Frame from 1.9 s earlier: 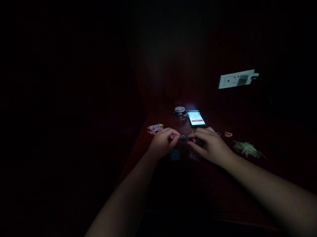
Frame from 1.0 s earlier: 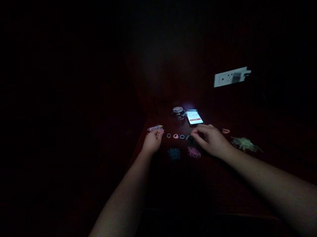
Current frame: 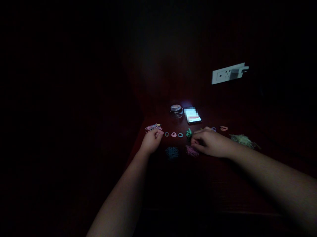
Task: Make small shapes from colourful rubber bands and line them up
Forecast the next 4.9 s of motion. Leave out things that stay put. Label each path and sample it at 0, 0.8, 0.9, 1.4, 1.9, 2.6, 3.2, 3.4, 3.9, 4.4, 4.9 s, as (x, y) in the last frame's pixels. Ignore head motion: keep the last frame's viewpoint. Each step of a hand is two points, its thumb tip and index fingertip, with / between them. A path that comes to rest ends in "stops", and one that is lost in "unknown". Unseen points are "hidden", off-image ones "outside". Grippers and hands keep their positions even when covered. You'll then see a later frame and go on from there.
green rubber band: (162, 134) (183, 139) (183, 140) (186, 141) (191, 142) hidden hidden hidden hidden hidden hidden
thin pale rubber band: hidden hidden hidden hidden hidden hidden hidden hidden hidden (162, 129) (184, 138)
left hand: (163, 133)/(163, 135) (183, 141)/(183, 144) (181, 140)/(183, 141) (173, 136)/(175, 135) (153, 138)/(157, 132) (153, 137)/(153, 135) (154, 136)/(152, 131) (154, 136)/(154, 135) (148, 135)/(150, 133) (162, 130)/(159, 128) (182, 140)/(180, 136)
right hand: (192, 144)/(195, 148) (186, 141)/(184, 142) (187, 140)/(185, 142) (190, 140)/(190, 142) (197, 143)/(193, 145) (195, 142)/(189, 145) (195, 134)/(190, 137) (195, 135)/(189, 137) (195, 136)/(189, 138) (194, 136)/(189, 138) (187, 139)/(185, 138)

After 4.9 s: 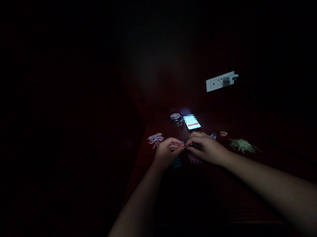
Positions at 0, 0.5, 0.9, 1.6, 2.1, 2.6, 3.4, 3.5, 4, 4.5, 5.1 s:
thin pale rubber band: (185, 147) (186, 149) (187, 149) (193, 151) hidden hidden hidden hidden hidden hidden hidden
green rubber band: hidden hidden hidden hidden hidden hidden hidden hidden (166, 138) (186, 148) (187, 147)
left hand: (184, 148)/(181, 144) (186, 151)/(182, 142) (186, 151)/(182, 141) (179, 145)/(176, 137) (166, 142)/(158, 134) (151, 141)/(151, 140) (151, 148)/(152, 149) (151, 147)/(151, 149) (163, 139)/(164, 142) (183, 147)/(183, 149) (184, 149)/(185, 149)
right hand: (189, 148)/(186, 147) (188, 148)/(188, 150) (190, 147)/(188, 150) (196, 154)/(194, 155) (196, 149)/(194, 153) (195, 150)/(194, 153) (195, 146)/(193, 150) (194, 146)/(193, 150) (192, 147)/(188, 146) (189, 148)/(189, 150) (190, 147)/(190, 149)

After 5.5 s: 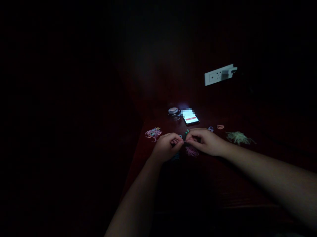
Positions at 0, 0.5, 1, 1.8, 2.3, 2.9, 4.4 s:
purple rubber band: hidden hidden hidden hidden hidden (151, 140) (185, 143)
left hand: (183, 142)/(182, 143) (179, 141)/(179, 142) (176, 140)/(175, 141) (148, 140)/(149, 139) (152, 142)/(152, 143) (151, 139)/(151, 142) (183, 144)/(183, 144)
right hand: (187, 141)/(187, 142) (189, 138)/(190, 141) (195, 131)/(195, 134) (193, 141)/(193, 143) (192, 143)/(191, 145) (192, 141)/(194, 145) (187, 143)/(187, 145)

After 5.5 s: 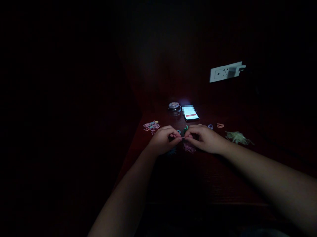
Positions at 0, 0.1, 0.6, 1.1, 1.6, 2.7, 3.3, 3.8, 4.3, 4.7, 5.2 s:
purple rubber band: (183, 138) (183, 137) (182, 137) (182, 137) (183, 139) (189, 141) hidden hidden hidden hidden hidden
pink rubber band: hidden hidden hidden hidden hidden hidden (153, 130) (162, 130) (158, 132) stops
left hand: (181, 139)/(180, 138) (181, 139)/(180, 138) (180, 138)/(179, 137) (178, 138)/(179, 137) (179, 139)/(180, 139) (154, 133)/(155, 131) (152, 130)/(154, 129) (160, 128)/(157, 127) (155, 133)/(155, 131) (151, 135)/(153, 130) (151, 134)/(152, 132)
right hand: (186, 139)/(186, 140) (186, 138)/(186, 140) (188, 137)/(186, 139) (188, 137)/(187, 139) (188, 138)/(189, 142) (191, 140)/(189, 142) (192, 136)/(187, 137) stops

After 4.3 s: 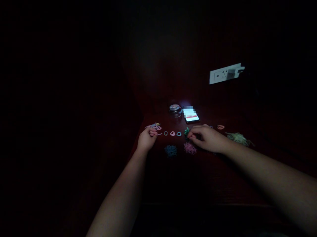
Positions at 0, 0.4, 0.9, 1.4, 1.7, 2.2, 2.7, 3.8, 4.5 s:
light green rubber band: hidden hidden hidden hidden hidden (177, 139) (180, 138) (185, 134) (182, 135)
left hand: (156, 135)/(156, 133) (152, 137)/(155, 132) (153, 136)/(154, 134) (152, 136)/(152, 137) (156, 130)/(157, 133) (177, 137)/(175, 140) (178, 137)/(177, 140) (155, 136)/(156, 137) (159, 136)/(159, 137)
right hand: (191, 139)/(189, 140) (191, 138)/(189, 140) (191, 138)/(189, 140) (192, 136)/(189, 139) (199, 124)/(193, 126) (184, 141)/(182, 138) (184, 139)/(183, 141) (189, 134)/(187, 136) (187, 135)/(185, 138)

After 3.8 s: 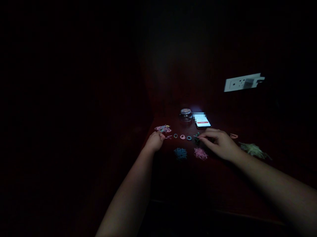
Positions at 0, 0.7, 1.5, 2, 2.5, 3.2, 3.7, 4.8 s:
pink rubber band: (169, 137) (170, 138) (192, 137) (181, 133) hidden hidden hidden hidden
light green rubber band: (197, 138) (194, 138) (190, 143) (191, 142) (192, 142) (193, 144) stops
left hand: (165, 137)/(165, 138) (168, 137)/(169, 139) (191, 137)/(190, 138) (180, 134)/(178, 136) (180, 136)/(181, 132) (192, 144)/(192, 143) stops
right hand: (201, 138)/(198, 140) (199, 139)/(196, 141) (195, 144)/(192, 145) (196, 143)/(194, 145) (197, 142)/(195, 145) (196, 143)/(196, 145) (198, 142)/(199, 145) (199, 143)/(199, 147)

